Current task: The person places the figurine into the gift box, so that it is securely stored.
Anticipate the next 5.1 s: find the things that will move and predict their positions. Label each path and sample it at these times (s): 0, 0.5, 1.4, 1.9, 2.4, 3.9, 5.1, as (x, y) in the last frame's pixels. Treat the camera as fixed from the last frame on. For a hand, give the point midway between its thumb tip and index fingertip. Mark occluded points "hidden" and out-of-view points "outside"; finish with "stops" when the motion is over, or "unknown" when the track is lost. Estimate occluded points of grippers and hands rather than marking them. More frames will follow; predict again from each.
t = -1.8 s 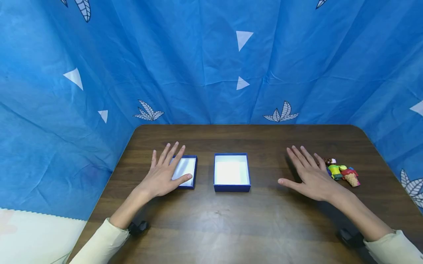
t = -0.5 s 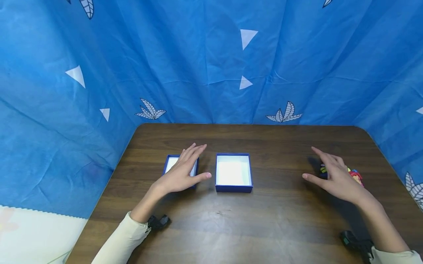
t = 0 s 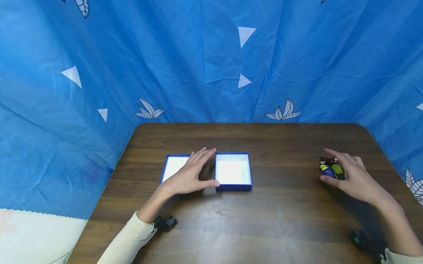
red-haired figurine with colorful headpiece: (354, 176) (354, 176) (350, 174) (351, 175) (353, 174) (347, 163) (340, 160)
right hand: (324, 165) (343, 168) (353, 175) (353, 175) (355, 173) (349, 164) (347, 162)

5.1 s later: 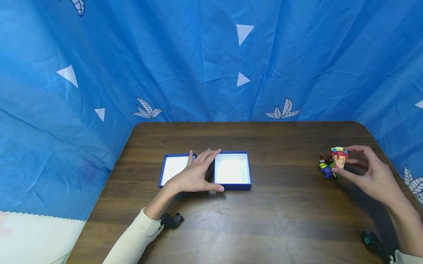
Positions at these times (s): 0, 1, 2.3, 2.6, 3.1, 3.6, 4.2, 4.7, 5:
red-haired figurine with colorful headpiece: (340, 158) (337, 156) (314, 159) (307, 160) (297, 160) (293, 160) (284, 163) (277, 163) (272, 163)
right hand: (346, 160) (340, 158) (317, 162) (310, 163) (300, 163) (295, 163) (287, 167) (278, 166) (273, 167)

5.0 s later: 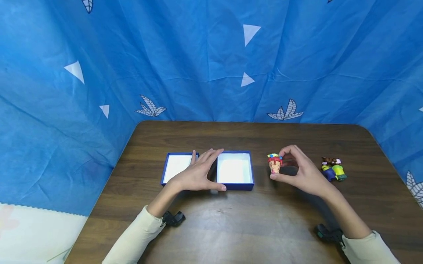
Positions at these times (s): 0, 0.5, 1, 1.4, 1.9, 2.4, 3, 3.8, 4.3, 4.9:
red-haired figurine with colorful headpiece: (275, 164) (268, 164) (260, 164) (255, 164) (245, 163) (239, 162) (230, 163) (224, 170) (224, 172) (223, 175)
right hand: (276, 167) (269, 167) (262, 167) (255, 166) (245, 166) (239, 166) (229, 168) (224, 174) stops

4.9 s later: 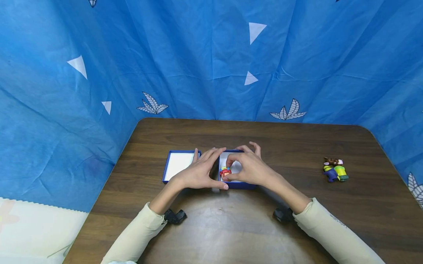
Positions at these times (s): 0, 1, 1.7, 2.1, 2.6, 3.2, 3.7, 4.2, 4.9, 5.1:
right hand: (227, 176) (228, 167) (235, 164) (240, 164) (248, 163) (261, 162) (271, 162) (282, 164) (298, 168) (303, 169)

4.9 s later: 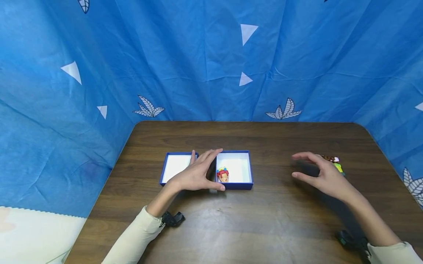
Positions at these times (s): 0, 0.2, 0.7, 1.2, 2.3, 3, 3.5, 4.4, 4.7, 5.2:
right hand: (294, 167) (299, 167) (312, 168) (321, 169) (325, 172) (325, 170) (327, 169) (322, 167) (322, 167) (325, 171)

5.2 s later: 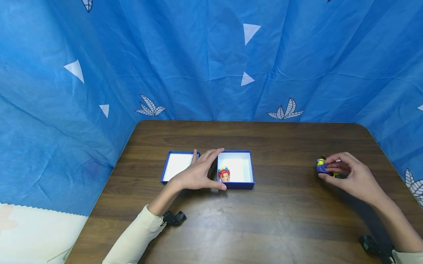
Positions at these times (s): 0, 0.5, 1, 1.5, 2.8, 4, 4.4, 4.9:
yellow and blue minion figurine: (322, 166) (323, 166) (324, 165) (323, 163) (318, 160) (297, 162) (291, 164) (284, 165)
right hand: (326, 171) (329, 172) (327, 171) (326, 165) (323, 163) (299, 165) (292, 166) (286, 166)

